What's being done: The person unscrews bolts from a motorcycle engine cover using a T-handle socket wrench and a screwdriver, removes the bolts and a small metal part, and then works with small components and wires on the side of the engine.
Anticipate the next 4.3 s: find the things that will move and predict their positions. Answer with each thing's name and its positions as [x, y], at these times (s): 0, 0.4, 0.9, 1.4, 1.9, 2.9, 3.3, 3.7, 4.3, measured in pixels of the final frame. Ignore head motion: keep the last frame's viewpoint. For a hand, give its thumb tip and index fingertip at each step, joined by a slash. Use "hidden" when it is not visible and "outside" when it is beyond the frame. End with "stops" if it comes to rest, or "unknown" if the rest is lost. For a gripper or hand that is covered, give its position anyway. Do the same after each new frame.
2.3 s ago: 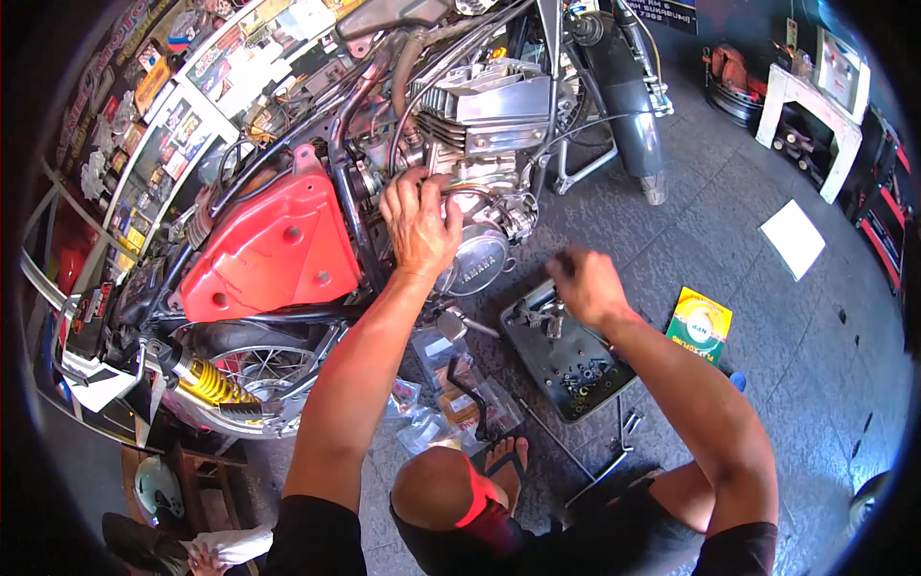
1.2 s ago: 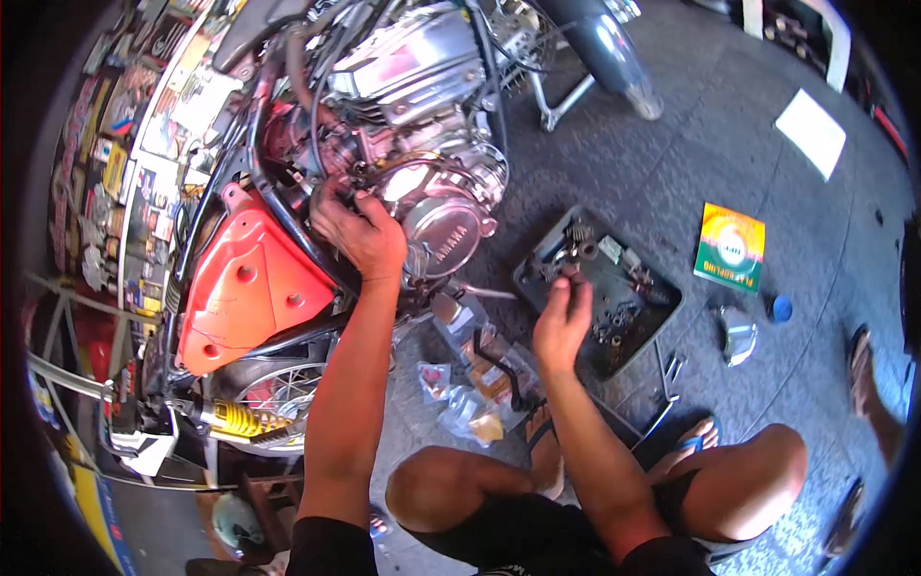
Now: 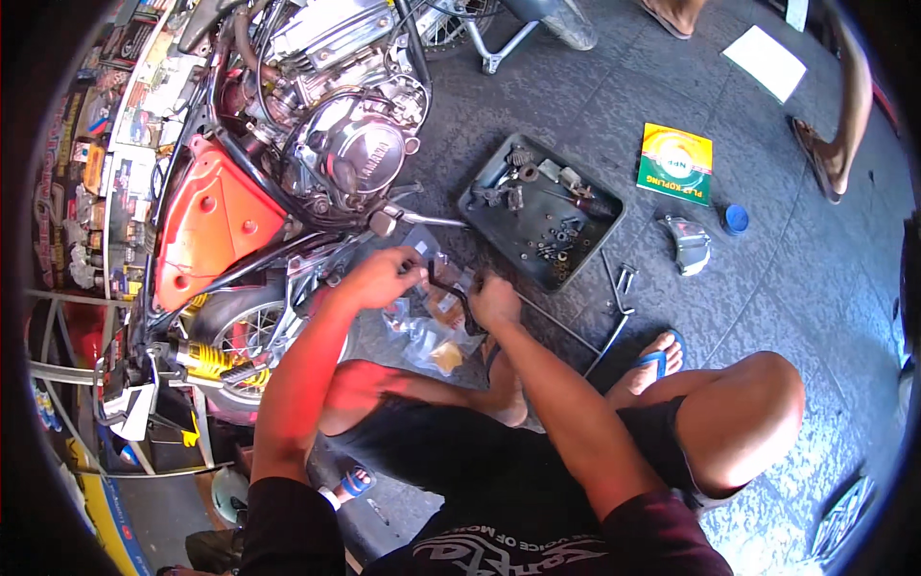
thin metal rod tool: [612, 284] [612, 284] [573, 238] [519, 181] [449, 117] [443, 128] [447, 124] [451, 134] [480, 265]
left hand: [421, 275]/[415, 265] [426, 318]/[422, 281] [432, 366]/[433, 315] [451, 378]/[464, 311] [453, 387]/[466, 312] [451, 387]/[463, 316] [451, 386]/[466, 314] [438, 370]/[449, 301] [410, 298]/[422, 304]
right hand: [475, 289]/[483, 287] [506, 291]/[513, 290] [625, 300]/[636, 296] [616, 276]/[625, 282] [466, 122]/[473, 120] [454, 128]/[456, 125] [455, 124]/[460, 121] [476, 134]/[478, 141] [510, 269]/[505, 280]

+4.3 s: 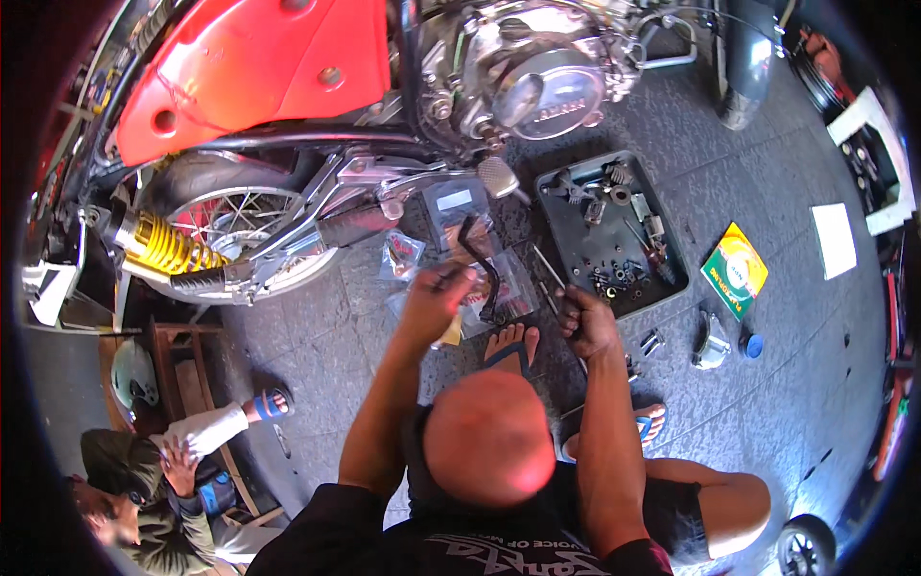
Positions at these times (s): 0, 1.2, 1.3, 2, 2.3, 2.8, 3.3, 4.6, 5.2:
thin metal rod tool: [553, 272] [476, 336] [474, 341] [468, 342] [471, 346] [465, 338] [471, 318] hidden hidden
small yellow rag: [452, 331] [449, 329] [452, 336] [460, 328] [455, 326] [451, 314] [437, 299] [441, 326] [435, 327]
left hand: [468, 276]/[474, 285] [455, 340]/[463, 348] [456, 346]/[464, 352] [466, 345]/[475, 336] [470, 348]/[471, 345] [447, 322]/[454, 313] [428, 311]/[437, 300] [415, 316]/[393, 312] [374, 271]/[381, 266]
right hand: [570, 286]/[559, 295] [500, 336]/[498, 344] [495, 342]/[494, 352] [490, 344]/[492, 349] [486, 351]/[496, 345] [486, 347]/[496, 339] [491, 335]/[492, 343] [594, 361]/[604, 352] [605, 318]/[613, 313]

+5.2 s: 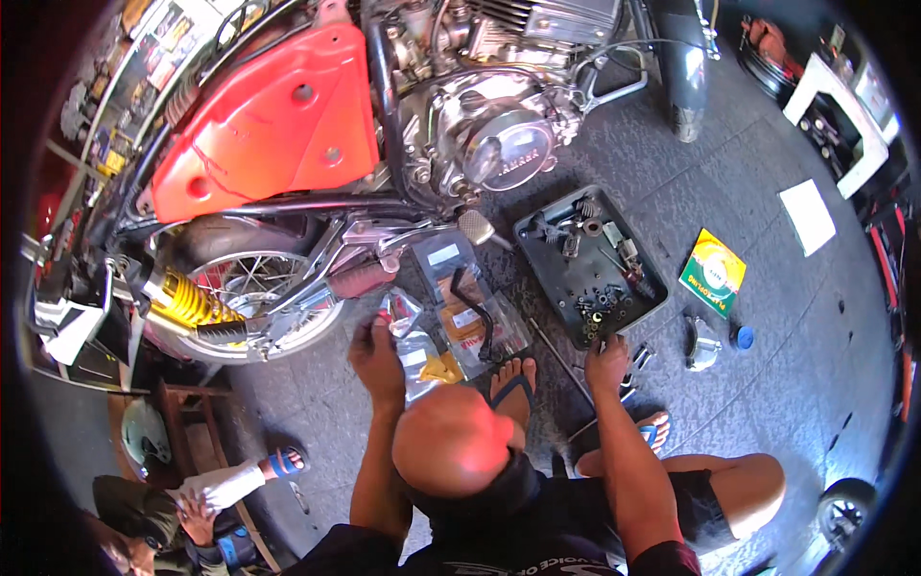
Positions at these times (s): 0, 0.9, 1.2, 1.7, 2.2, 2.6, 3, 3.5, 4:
black kick-start lever: [479, 310] [479, 310] [479, 310] [479, 310] [479, 310] [479, 310] [469, 304] [495, 307] [518, 257]
left hand: [380, 318]/[386, 314] [585, 456]/[591, 420] [629, 492]/[643, 460] [608, 497]/[613, 458] [604, 508]/[616, 467] [603, 473]/[608, 431] [578, 439]/[579, 399] [554, 415]/[558, 376] [489, 259]/[458, 209]
right hand: [596, 341]/[603, 337] [561, 328]/[564, 321] [495, 250]/[494, 213] [486, 292]/[488, 285] [547, 346]/[563, 340] [525, 351]/[535, 346] [492, 329]/[505, 325] [499, 325]/[505, 334] [520, 319]/[522, 304]

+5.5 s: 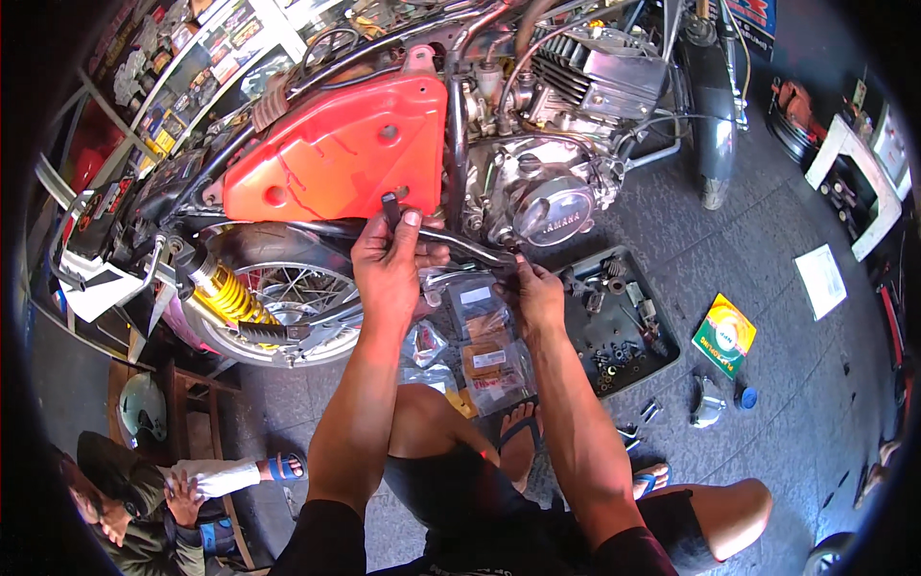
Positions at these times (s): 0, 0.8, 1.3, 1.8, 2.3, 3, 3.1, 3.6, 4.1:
black kick-start lever: [453, 240] [473, 202] [469, 202] [480, 197] [480, 187] [509, 184] [520, 192] [505, 262] [493, 317]
left hand: [410, 211]/[418, 212] [457, 138]/[454, 145] [491, 193]/[488, 206] [507, 190]/[499, 207] [507, 177]/[501, 187] [522, 109]/[477, 84] [553, 88]/[500, 67] [567, 274]/[535, 269] [474, 357]/[450, 357]
right hand: [519, 253]/[507, 265] [503, 246]/[486, 253] [499, 245]/[486, 257] [501, 250]/[485, 260] [498, 245]/[483, 253] [517, 289]/[507, 292] [532, 297]/[521, 299] [574, 311]/[563, 310] [585, 331]/[576, 329]

